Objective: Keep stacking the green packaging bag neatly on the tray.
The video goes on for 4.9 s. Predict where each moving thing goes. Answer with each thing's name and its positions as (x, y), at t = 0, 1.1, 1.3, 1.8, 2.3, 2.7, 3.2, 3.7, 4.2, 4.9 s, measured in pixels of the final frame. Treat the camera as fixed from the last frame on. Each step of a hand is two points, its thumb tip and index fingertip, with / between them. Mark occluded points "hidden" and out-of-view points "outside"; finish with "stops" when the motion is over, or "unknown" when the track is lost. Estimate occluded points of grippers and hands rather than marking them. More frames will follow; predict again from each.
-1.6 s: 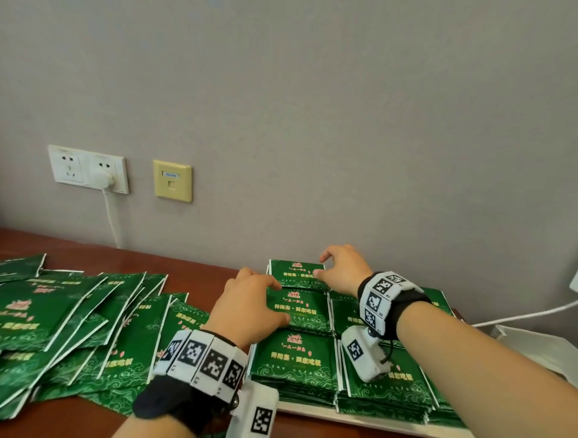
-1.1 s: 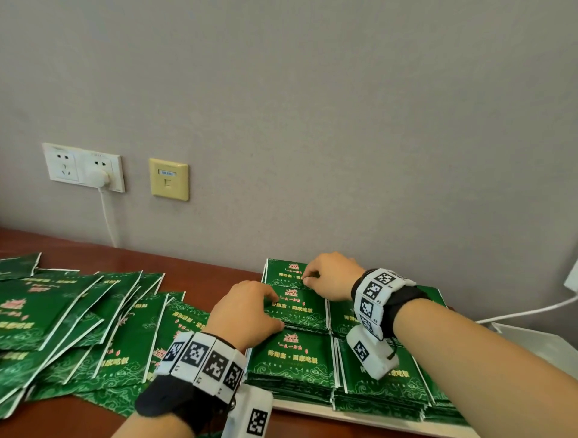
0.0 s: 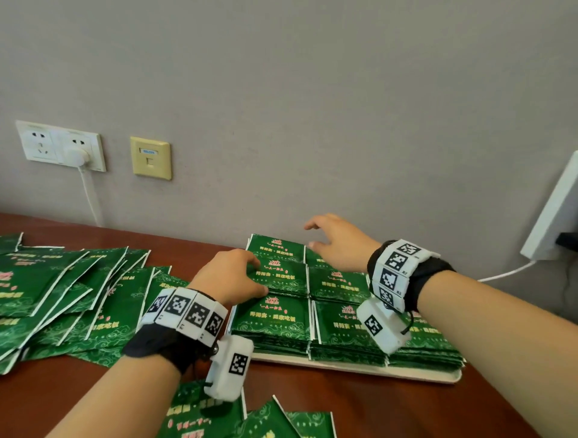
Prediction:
green packaging bag: (201, 415) outside outside outside outside (272, 346) (278, 305) (274, 313) stops
green packaging bag: (269, 424) outside outside outside outside (358, 349) (349, 315) (343, 323) (345, 321) (355, 321)
left hand: (270, 290)/(261, 264) outside/(195, 399) (220, 420)/(194, 410) outside/(252, 380) outside/(232, 423) (249, 322)/(266, 326) (269, 305)/(269, 296) (281, 342)/(251, 304) (278, 334)/(261, 310) (278, 364)/(262, 346)
right hand: (309, 242)/(305, 228) outside outside (428, 404)/(416, 420) outside/(366, 399) (382, 356)/(382, 346) (366, 316)/(370, 302) (331, 351)/(330, 310) (345, 336)/(348, 324) outside/(271, 398)

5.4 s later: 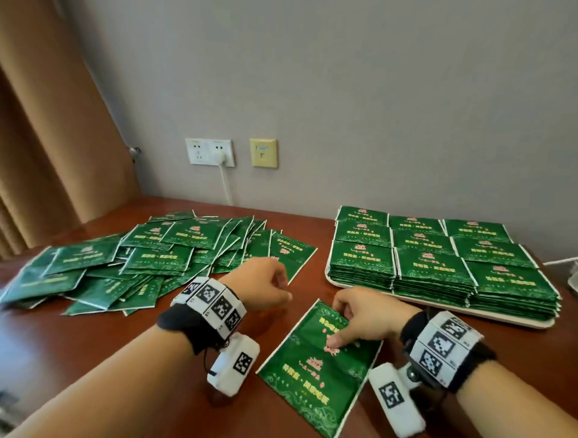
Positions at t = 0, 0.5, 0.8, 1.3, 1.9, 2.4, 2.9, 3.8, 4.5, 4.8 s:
green packaging bag: (322, 361) (223, 336) stops
green packaging bag: hidden hidden (209, 236) (207, 235) (231, 268) (232, 283) (313, 356) (456, 366) (515, 318) (475, 374)
green packaging bag: hidden hidden hidden hidden hidden (179, 289) (238, 367) (366, 391) (352, 309) (370, 336)
left hand: (292, 296)/(286, 290) (214, 264)/(209, 236) (229, 271)/(227, 238) (226, 286)/(231, 251) (216, 253)/(220, 235) (226, 273)/(214, 271) (267, 417)/(258, 352) (374, 359)/(358, 322) (353, 304)/(354, 263) (366, 339)/(367, 299)
right hand: (325, 345)/(334, 315) (249, 276)/(276, 250) (262, 245)/(299, 237) (241, 241)/(268, 231) (267, 265)/(283, 253) (226, 274)/(261, 245) (296, 349)/(311, 299) (458, 323)/(459, 318) (526, 302)/(551, 308) (467, 362)/(488, 359)

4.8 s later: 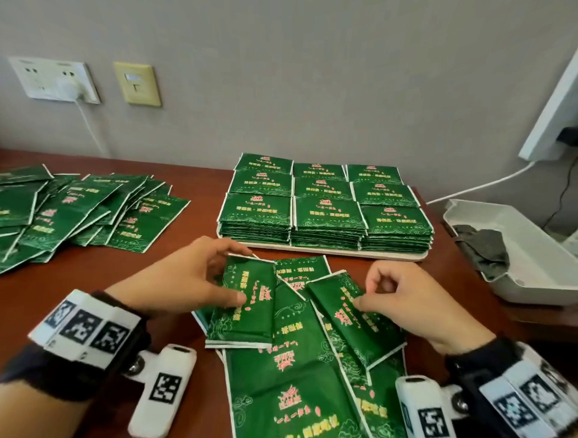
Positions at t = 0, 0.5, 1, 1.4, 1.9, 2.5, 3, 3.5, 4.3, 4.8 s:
green packaging bag: (354, 318) (362, 327) (385, 205) (407, 199) (395, 213) stops
green packaging bag: (244, 301) (245, 315) (298, 219) (374, 149) (375, 165) (375, 172) stops
green packaging bag: (287, 298) (287, 298) (287, 298) (287, 298) (287, 298) (287, 298) (287, 298) (287, 298) (245, 298) (238, 290)
green packaging bag: (305, 274) (305, 274) (305, 274) (305, 274) (305, 274) (305, 274) (305, 274) (305, 274) (305, 274) (315, 285)
left hand: (249, 302)/(254, 256) (258, 322)/(253, 277) (263, 200)/(280, 197) (346, 144)/(356, 135) (355, 159)/(358, 156) (371, 175)/(363, 160) (379, 173)/(367, 157) (370, 232)/(346, 227) (244, 309)/(233, 273) (239, 285)/(231, 246)
right hand: (351, 305)/(369, 299) (323, 332)/(320, 276) (403, 181)/(411, 167) (430, 195)/(428, 182) (413, 218)/(417, 211) (397, 233)/(409, 203) (397, 234)/(409, 206) (371, 238)/(381, 230) (320, 323)/(303, 266) (316, 307)/(292, 265)

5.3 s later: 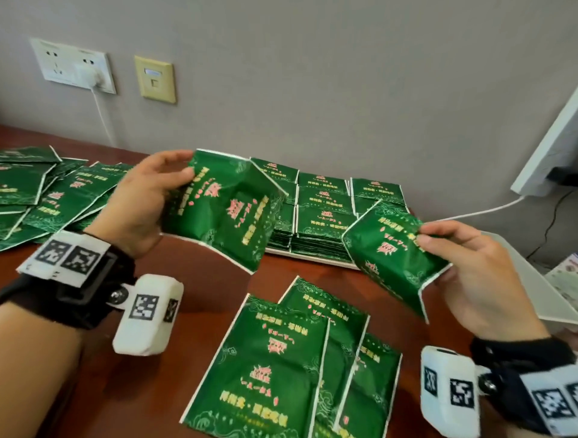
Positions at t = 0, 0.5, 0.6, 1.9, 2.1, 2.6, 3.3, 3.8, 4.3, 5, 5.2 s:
green packaging bag: (226, 208) (277, 338) (257, 305) (272, 273) (276, 201) (270, 150) (276, 168) (271, 169) stops
green packaging bag: (396, 253) (352, 337) (351, 332) (337, 305) (352, 240) (333, 170) (321, 182) stops
green packaging bag: (264, 370) (264, 370) (264, 370) (264, 370) (264, 370) hidden hidden hidden (279, 360) (253, 284) (248, 243)
green packaging bag: (332, 334) (332, 334) (332, 334) (332, 334) (332, 334) hidden hidden hidden (331, 333) (363, 309) (422, 285)
left hand: (191, 175)/(198, 155) (265, 281)/(287, 257) (264, 252)/(270, 232) (273, 238)/(265, 223) (254, 174)/(268, 171) (252, 144)/(262, 139) (273, 165)/(264, 158) (269, 157)/(259, 145) (279, 357)/(294, 304) (259, 246)/(247, 251) (243, 257)/(255, 222)
right hand: (420, 241)/(424, 229) (342, 332)/(347, 305) (344, 322)/(346, 304) (345, 272)/(352, 266) (371, 204)/(372, 177) (349, 162)/(349, 149) (318, 178)/(316, 168) (328, 175)/(316, 166) (321, 336)/(317, 284) (396, 275)/(405, 302) (434, 291)/(440, 276)

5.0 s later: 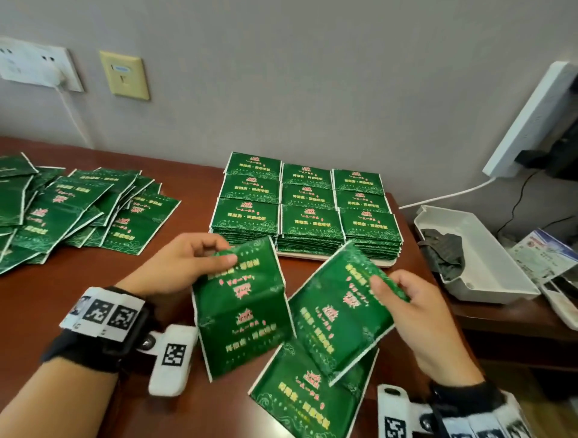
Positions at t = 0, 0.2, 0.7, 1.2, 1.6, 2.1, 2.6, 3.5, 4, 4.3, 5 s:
green packaging bag: (316, 384) (316, 384) (316, 384) (316, 384) (316, 384) (316, 384) (316, 384) (316, 384) (316, 384) (309, 376) (205, 295)
green packaging bag: (242, 305) (236, 270) (249, 324) (255, 317) (312, 185) (316, 188) (315, 192) (310, 195) stops
green packaging bag: (341, 310) (390, 289) (341, 340) (343, 330) (389, 187) (368, 193) (365, 199) stops
left hand: (246, 263)/(235, 263) (232, 276)/(241, 236) (256, 306)/(262, 280) (266, 306)/(255, 290) (289, 180)/(299, 173) (304, 194)/(308, 182) (323, 203)/(319, 176) (328, 235)/(326, 195) (320, 269)/(309, 262) (291, 332)/(286, 317) (137, 254)/(134, 225)
right hand: (370, 278)/(379, 299) (401, 293)/(407, 279) (314, 347)/(325, 306) (324, 320)/(342, 297) (407, 180)/(418, 163) (379, 196)/(388, 188) (368, 200)/(375, 189) (358, 248)/(350, 207) (345, 271)/(329, 230) (319, 367)/(297, 310) (208, 284)/(211, 285)

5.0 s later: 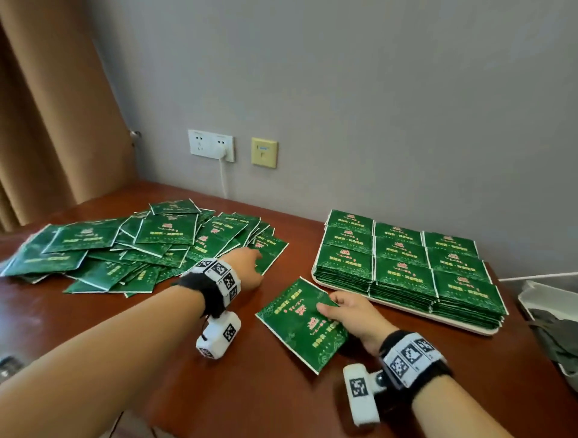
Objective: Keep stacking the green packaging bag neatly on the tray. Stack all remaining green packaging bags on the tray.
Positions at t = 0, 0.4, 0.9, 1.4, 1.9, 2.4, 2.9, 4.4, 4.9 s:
green packaging bag: (305, 322) (335, 331) (341, 314) (340, 311) (348, 300) (397, 262) (407, 223) (397, 230) (397, 230)
green packaging bag: (264, 252) (265, 254) (282, 310) (288, 325) (282, 309) (335, 243) (351, 215) (353, 221) (353, 221)
left hand: (261, 277)/(260, 256) (271, 279)/(254, 279) (292, 319)/(291, 282) (289, 328)/(282, 306) (284, 314)/(276, 286) (335, 238)/(344, 232) (349, 211)/(353, 201) (306, 225)/(306, 221) (212, 252)/(200, 237)
right hand: (315, 310)/(316, 312) (351, 298)/(355, 305) (358, 299)/(360, 293) (354, 304)/(363, 291) (366, 294)/(382, 288) (423, 258)/(427, 239) (415, 221)/(420, 207) (303, 224)/(304, 215) (228, 234)/(240, 220)

